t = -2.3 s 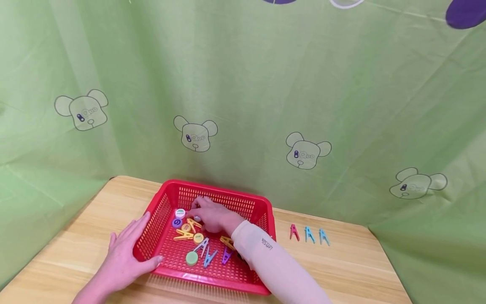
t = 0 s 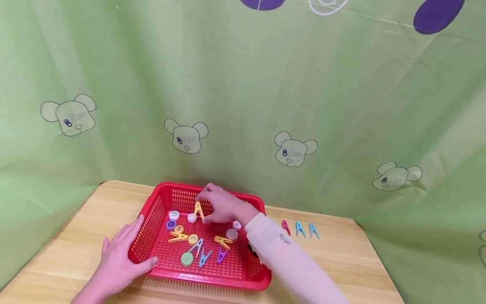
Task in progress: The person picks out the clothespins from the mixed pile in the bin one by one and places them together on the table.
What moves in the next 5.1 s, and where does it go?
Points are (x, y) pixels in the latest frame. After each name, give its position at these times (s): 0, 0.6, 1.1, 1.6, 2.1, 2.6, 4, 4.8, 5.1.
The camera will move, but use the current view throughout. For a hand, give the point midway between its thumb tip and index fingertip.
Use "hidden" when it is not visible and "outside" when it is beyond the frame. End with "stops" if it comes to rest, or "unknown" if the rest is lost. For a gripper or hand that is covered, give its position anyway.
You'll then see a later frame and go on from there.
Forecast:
yellow clothespin: (199, 210) (208, 205) (226, 204) (239, 206) (247, 207) (256, 209) (278, 224) (285, 234) (286, 238)
right hand: (211, 210) (223, 205) (240, 204) (253, 208) (260, 209) (269, 211) (292, 225) (297, 236) (299, 239)

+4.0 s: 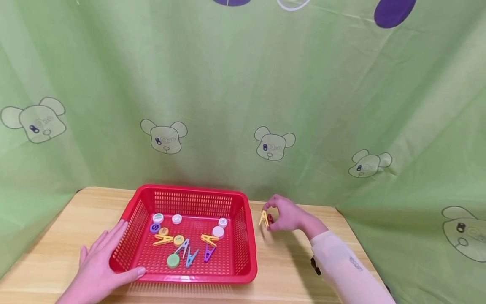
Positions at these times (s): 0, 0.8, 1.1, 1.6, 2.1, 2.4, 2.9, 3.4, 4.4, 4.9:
yellow clothespin: (264, 219) (271, 228) (272, 232) (274, 237) (273, 240) stops
right hand: (277, 219) (283, 229) (285, 232) (287, 237) (287, 240) (287, 241) (288, 241) (286, 231) (269, 211) (250, 205)

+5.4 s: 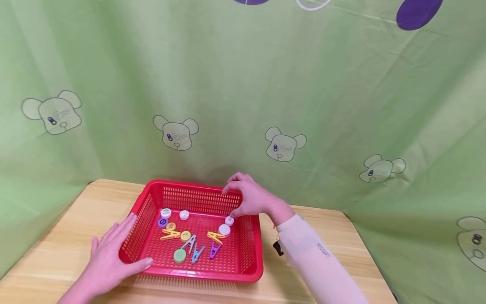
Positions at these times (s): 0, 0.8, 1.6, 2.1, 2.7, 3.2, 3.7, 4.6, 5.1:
yellow clothespin: (215, 236) (215, 236) (215, 236) (215, 236) (215, 236) (196, 230) stops
purple clothespin: (214, 250) (214, 250) (214, 250) (214, 250) (214, 250) (213, 249) (198, 239) stops
right hand: (239, 205) (222, 204) (216, 191) (214, 194) (209, 206) (206, 204) (206, 198) (205, 216) (205, 219)

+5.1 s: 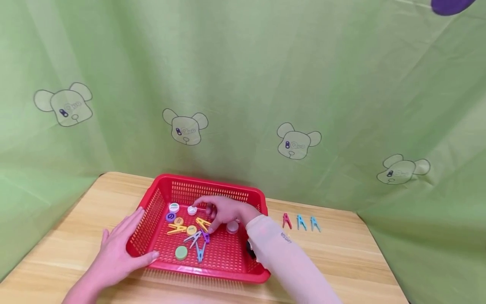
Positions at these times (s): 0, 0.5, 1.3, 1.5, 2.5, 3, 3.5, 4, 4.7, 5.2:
yellow clothespin: (203, 224) (203, 224) (203, 224) (203, 224) (201, 220) (201, 214) (203, 209) (208, 203) (225, 196) (236, 197)
right hand: (213, 216) (215, 220) (208, 212) (208, 213) (214, 219) (214, 214) (216, 208) (220, 203) (238, 197) (249, 200)

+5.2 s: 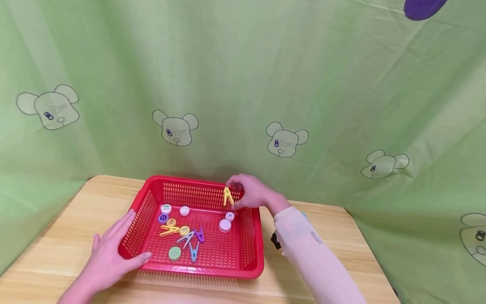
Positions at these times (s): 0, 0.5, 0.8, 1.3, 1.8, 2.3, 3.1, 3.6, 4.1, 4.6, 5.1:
yellow clothespin: (228, 196) (240, 196) (245, 197) (256, 200) (267, 206) (285, 217) (297, 235) stops
right hand: (241, 198) (253, 198) (259, 199) (270, 202) (280, 209) (297, 220) (310, 237) (308, 238) (308, 239) (308, 238) (308, 228)

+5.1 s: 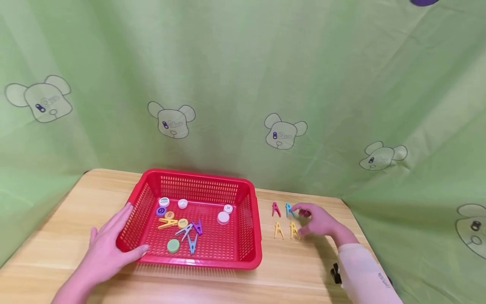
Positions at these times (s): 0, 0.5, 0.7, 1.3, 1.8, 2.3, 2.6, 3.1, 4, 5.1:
right hand: (305, 220) (293, 203) (287, 199) (267, 188) (259, 187) (247, 183) (238, 182) (220, 180) (199, 196) (204, 220)

